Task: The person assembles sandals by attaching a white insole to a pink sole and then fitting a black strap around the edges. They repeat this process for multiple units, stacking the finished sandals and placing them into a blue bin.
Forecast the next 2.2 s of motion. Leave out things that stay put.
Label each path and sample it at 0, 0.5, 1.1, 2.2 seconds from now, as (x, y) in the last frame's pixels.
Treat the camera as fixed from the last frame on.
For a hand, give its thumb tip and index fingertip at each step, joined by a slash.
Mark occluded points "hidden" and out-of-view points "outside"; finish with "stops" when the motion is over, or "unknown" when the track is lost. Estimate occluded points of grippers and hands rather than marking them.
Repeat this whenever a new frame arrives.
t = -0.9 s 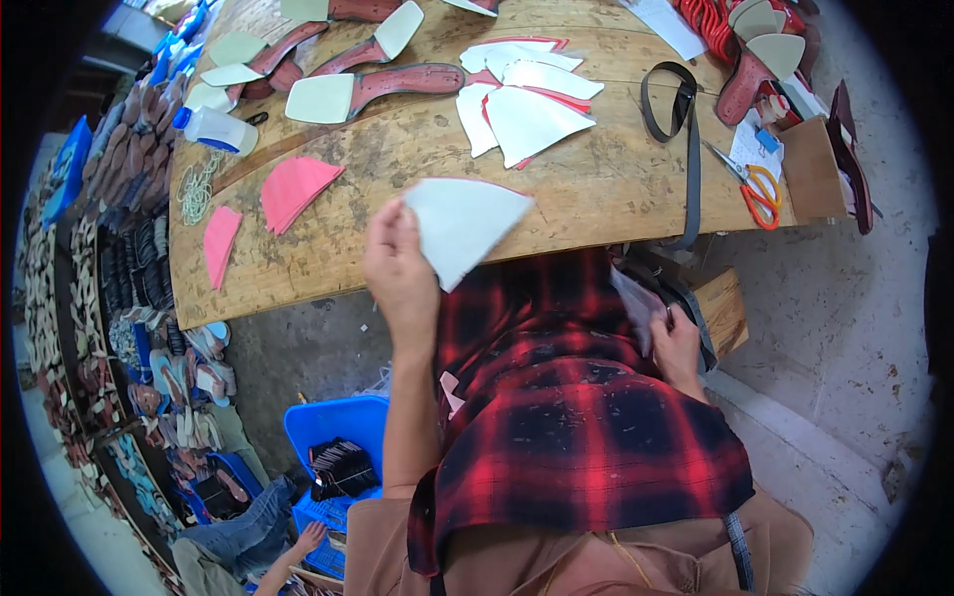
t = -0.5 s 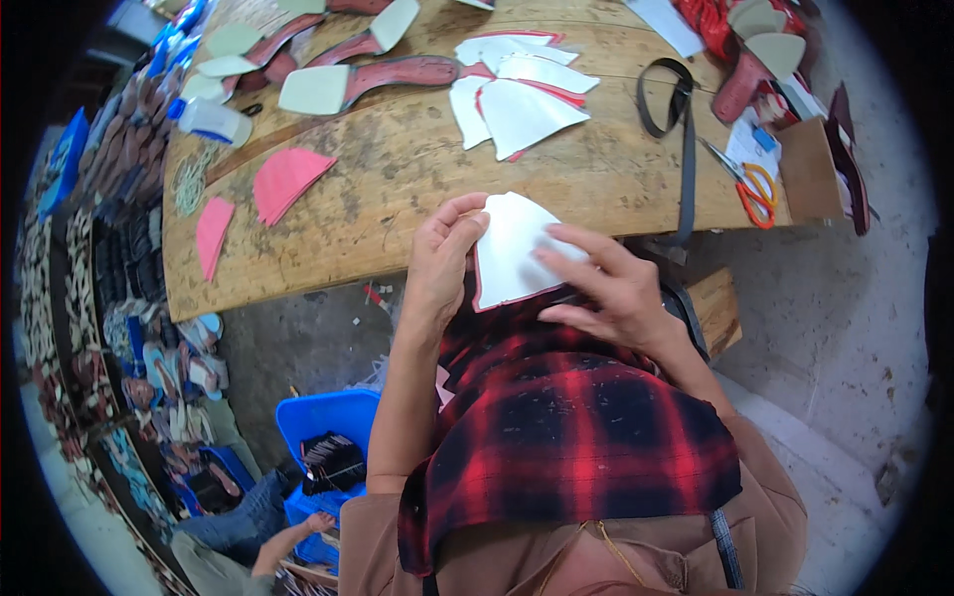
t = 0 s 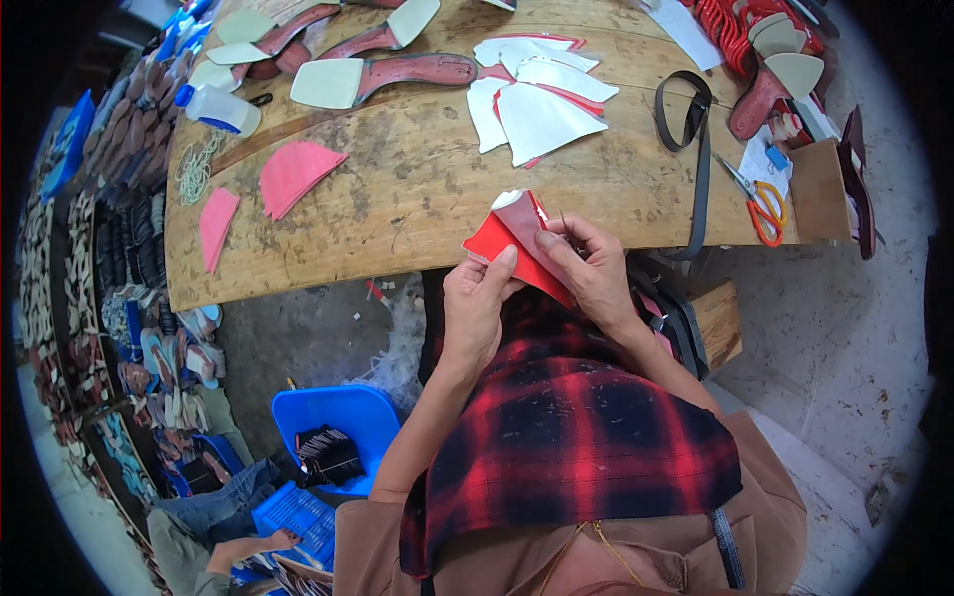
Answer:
white-backed red shoe upper piece: (525, 223) (542, 227) (600, 152) (605, 158)
red shoe upper piece with taped edge: (504, 253) (506, 259) (421, 218) (473, 231)
small black thread snips: hidden (577, 225) (614, 209) hidden
translucent backing film: (531, 235) (533, 247) (485, 299) (485, 299)
left hand: (510, 251)/(517, 236) (509, 244)/(510, 229) (406, 220)/(397, 211) (486, 239)/(481, 243)
right hand: (543, 240)/(545, 240) (546, 230)/(548, 240) (596, 203)/(599, 178) (506, 260)/(494, 242)

